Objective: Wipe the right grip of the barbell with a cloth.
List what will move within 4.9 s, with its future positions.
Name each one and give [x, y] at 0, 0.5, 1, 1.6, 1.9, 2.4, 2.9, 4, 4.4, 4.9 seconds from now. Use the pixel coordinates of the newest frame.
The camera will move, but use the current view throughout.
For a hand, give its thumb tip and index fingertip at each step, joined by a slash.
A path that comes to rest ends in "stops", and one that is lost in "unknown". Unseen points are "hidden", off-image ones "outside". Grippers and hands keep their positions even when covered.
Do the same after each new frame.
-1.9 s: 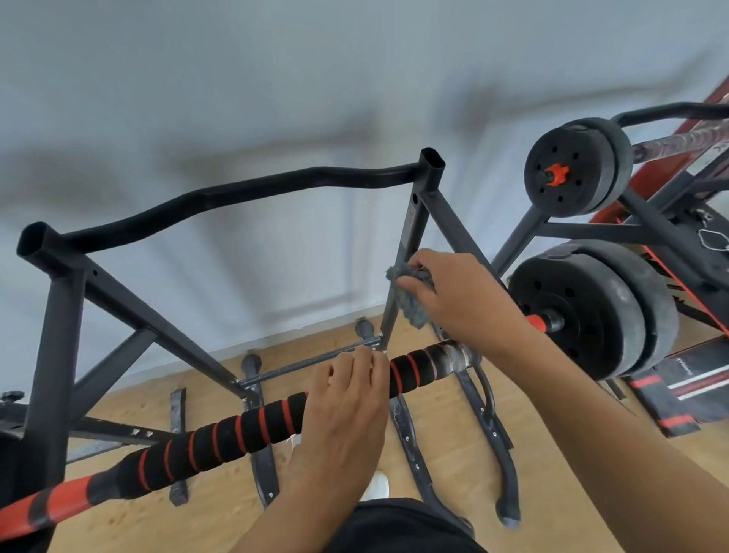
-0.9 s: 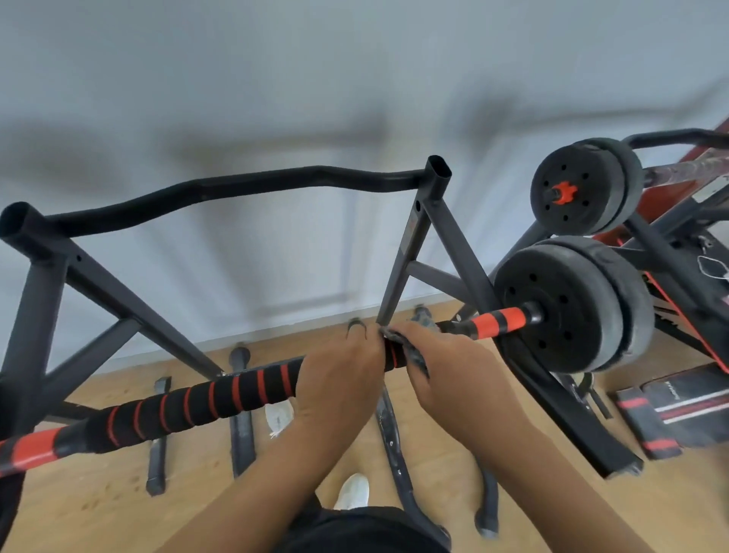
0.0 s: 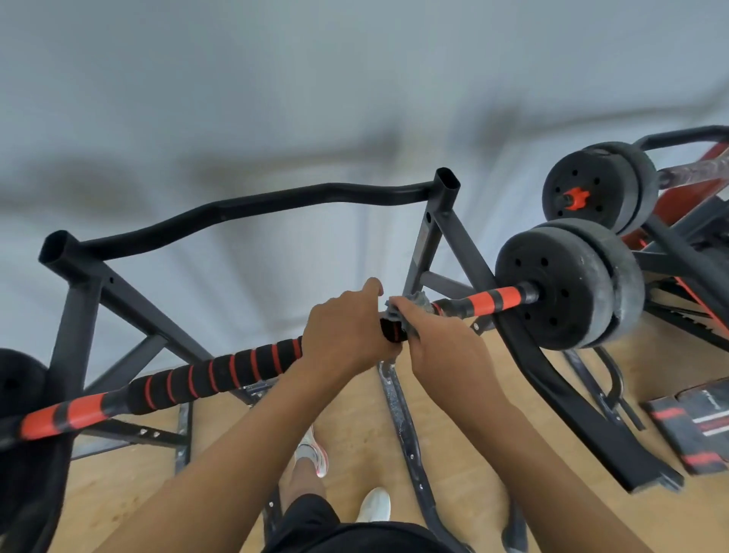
grey cloth: [404, 309] [399, 305] [397, 284] [385, 267] [383, 258] [379, 245] [376, 235] [371, 222] [388, 273] [393, 233]
barbell with black and red foam grip: [300, 350] [297, 340] [294, 320] [289, 300] [286, 291] [284, 277] [278, 267] [278, 254] stops
left hand: [396, 332]/[379, 304] [393, 324]/[378, 308] [403, 311]/[383, 290] [373, 293]/[355, 283] [364, 278]/[348, 282] [357, 265]/[346, 271] [362, 265]/[343, 265] [356, 252]/[343, 249] [363, 253]/[351, 253] [372, 241]/[355, 247]
right hand: [413, 326]/[393, 289] [413, 322]/[396, 277] [409, 307]/[390, 265] [399, 282]/[383, 246] [401, 278]/[382, 239] [396, 266]/[377, 225] [388, 257]/[373, 217] [384, 242]/[372, 202] [405, 268]/[382, 257] [396, 231]/[394, 229]

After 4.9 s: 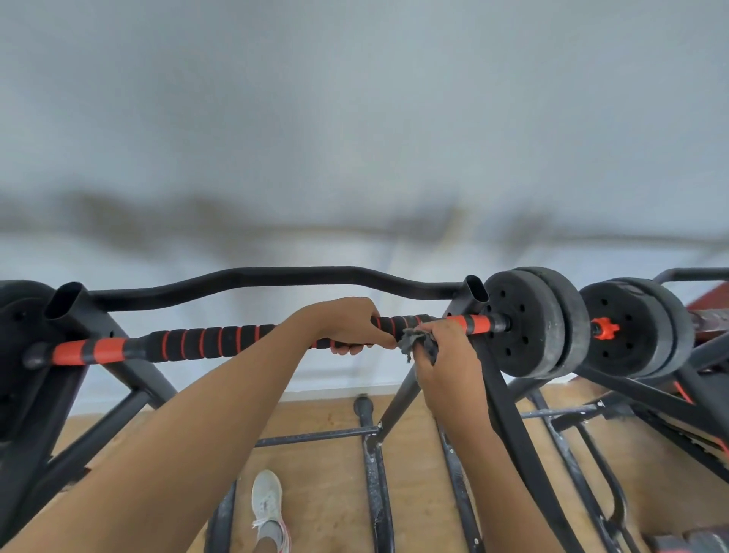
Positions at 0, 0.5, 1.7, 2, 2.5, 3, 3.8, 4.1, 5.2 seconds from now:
grey cloth: [415, 342] [400, 309] [403, 337] [411, 356] [414, 373] [414, 383] [418, 413] [421, 415] [454, 434]
barbell with black and red foam grip: [294, 337] [296, 341] [301, 371] [300, 383] [300, 401] [297, 418] [295, 451] [295, 458] [289, 483]
left hand: [390, 340]/[371, 342] [391, 340]/[363, 334] [386, 363]/[378, 353] [391, 387]/[380, 382] [394, 402]/[383, 398] [399, 426]/[386, 421] [390, 434]/[386, 437] [406, 452]/[395, 442] [402, 468]/[399, 466]
right hand: [419, 340]/[417, 338] [408, 308]/[413, 312] [420, 339]/[418, 334] [424, 363]/[425, 354] [420, 373]/[426, 368] [421, 385]/[424, 375] [436, 419]/[431, 415] [427, 412]/[430, 412] [451, 429]/[439, 429]

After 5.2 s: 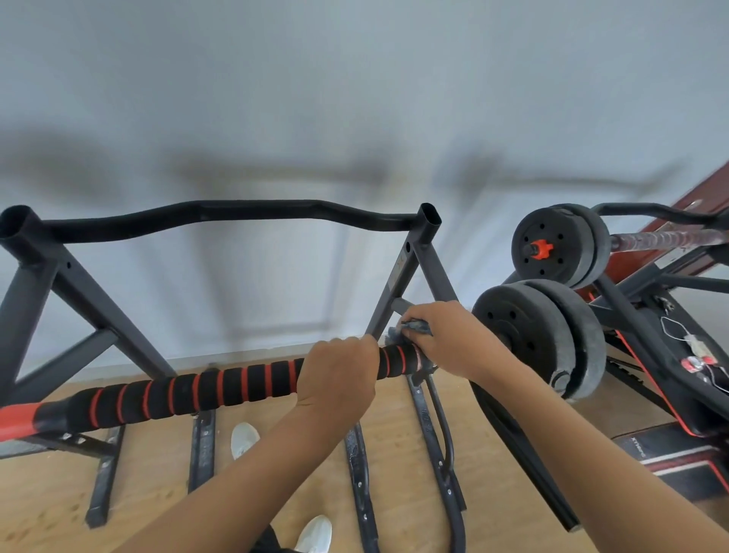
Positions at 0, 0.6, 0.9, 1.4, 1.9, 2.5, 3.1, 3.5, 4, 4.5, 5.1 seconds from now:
grey cloth: [410, 330] [405, 336] [412, 326] [402, 308] [399, 298] [396, 304] [387, 285] [388, 297] [403, 313] [410, 334] [415, 346]
barbell with black and red foam grip: [264, 381] [265, 366] [261, 356] [268, 333] [266, 323] [264, 315] [260, 326] [256, 337] [259, 355] [259, 376] [260, 389]
left hand: [367, 364]/[363, 360] [376, 355]/[364, 348] [371, 345]/[359, 344] [374, 348]/[357, 340] [370, 313]/[349, 312] [369, 322]/[352, 318] [370, 317]/[357, 306] [367, 321]/[360, 321] [370, 357]/[362, 345] [396, 377]/[370, 376] [394, 388]/[377, 381]
right hand: [407, 325]/[397, 327] [409, 337]/[394, 319] [411, 364]/[389, 333] [402, 360]/[379, 310] [398, 331]/[372, 297] [401, 303]/[400, 293] [394, 280]/[403, 284] [403, 302]/[402, 293] [410, 313]/[417, 314] [419, 327]/[429, 333] [416, 348]/[435, 349]

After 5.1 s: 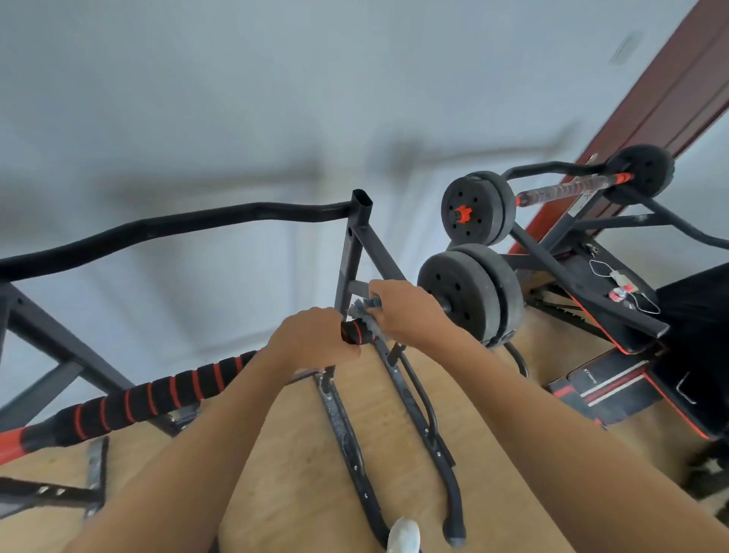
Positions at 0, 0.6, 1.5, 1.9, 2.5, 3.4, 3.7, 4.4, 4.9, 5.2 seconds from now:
grey cloth: [363, 309] [374, 325] [362, 326] [369, 325] [360, 319] [342, 288] [338, 280] [341, 281] [384, 312] [371, 262]
barbell with black and red foam grip: [233, 372] [257, 388] [247, 394] [246, 379] [235, 362] [237, 329] [232, 319] [228, 303] stops
left hand: [352, 347]/[337, 346] [353, 362]/[341, 358] [358, 360]/[350, 353] [375, 359]/[356, 356] [359, 348]/[343, 349] [335, 299]/[326, 310] [345, 308]/[329, 308] [336, 298]/[320, 297] [340, 279]/[327, 286] [349, 290]/[325, 284]
right hand: [364, 310]/[379, 307] [376, 321]/[388, 320] [372, 328]/[374, 329] [379, 325]/[380, 326] [381, 326]/[372, 321] [353, 287]/[352, 285] [350, 285]/[347, 278] [361, 294]/[352, 283] [382, 308]/[379, 307] [380, 261]/[368, 256]

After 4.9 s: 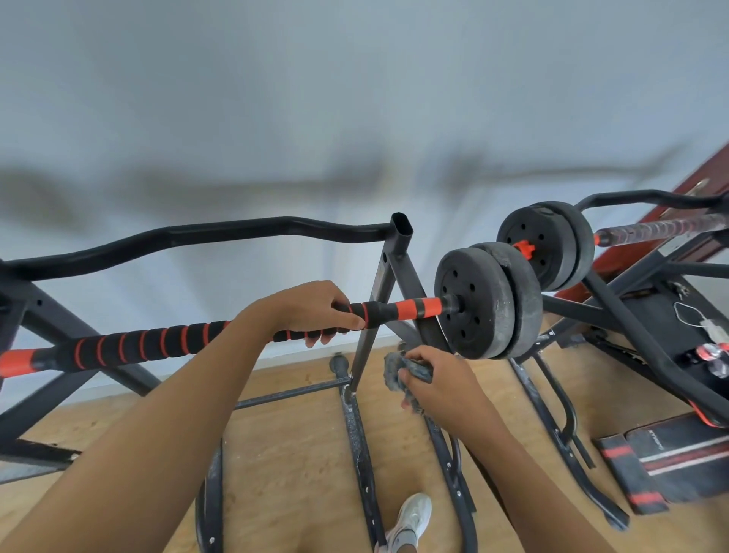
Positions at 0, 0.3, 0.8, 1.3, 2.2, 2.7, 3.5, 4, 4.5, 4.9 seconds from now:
grey cloth: [404, 373] [398, 309] [375, 308] hidden hidden hidden hidden hidden hidden [391, 426]
barbell with black and red foam grip: [228, 334] [231, 338] [231, 338] [229, 342] [239, 366] [228, 391] [227, 421] [230, 440] [227, 456] [239, 462]
left hand: [361, 320]/[345, 325] [369, 335]/[343, 321] [371, 334]/[338, 330] [366, 336]/[339, 330] [343, 369]/[348, 334] [343, 426]/[356, 357] [347, 397]/[348, 401] [363, 471]/[358, 399] [199, 497]/[203, 430] [98, 519]/[58, 468]
right hand: [403, 367]/[400, 365] [408, 309]/[395, 301] [388, 322]/[373, 307] [424, 322]/[424, 310] [432, 341]/[424, 331] [450, 357]/[439, 348] [405, 407]/[389, 407] [413, 420]/[396, 404] [479, 431]/[458, 381] [414, 444]/[380, 407]

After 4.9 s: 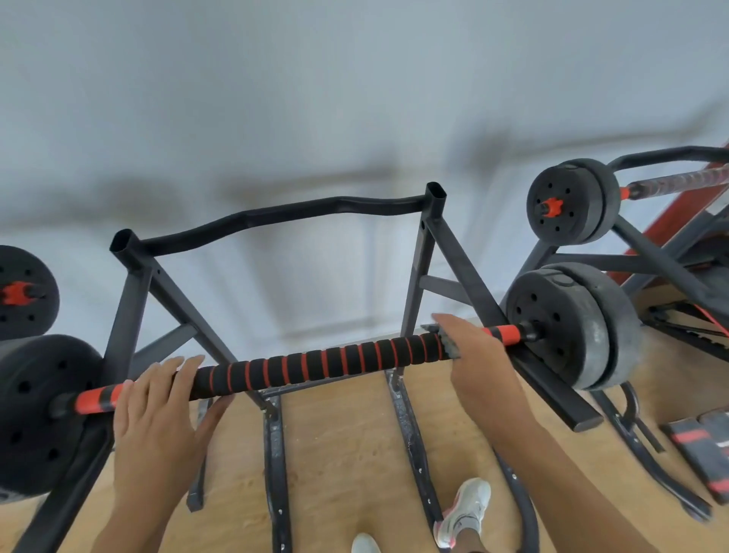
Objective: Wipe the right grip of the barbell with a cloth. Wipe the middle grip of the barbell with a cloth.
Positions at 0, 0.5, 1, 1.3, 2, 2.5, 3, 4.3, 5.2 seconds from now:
grey cloth: [441, 339] [404, 355] [184, 364] [372, 355] [413, 292] [389, 243] [382, 233] outside outside
barbell with black and red foam grip: [322, 364] [317, 366] [330, 356] [321, 363] [319, 321] [311, 268] [311, 258] [252, 226] [252, 226]
left hand: [227, 399]/[194, 369] [235, 382]/[207, 369] [212, 387]/[199, 362] [242, 384]/[227, 360] [258, 325]/[256, 300] [262, 267]/[261, 246] [261, 260]/[261, 241] outside outside
right hand: [462, 352]/[431, 323] [415, 358]/[391, 334] [188, 366]/[169, 349] [361, 361]/[353, 337] [410, 299]/[401, 282] [390, 247]/[386, 238] [382, 240]/[381, 233] outside outside

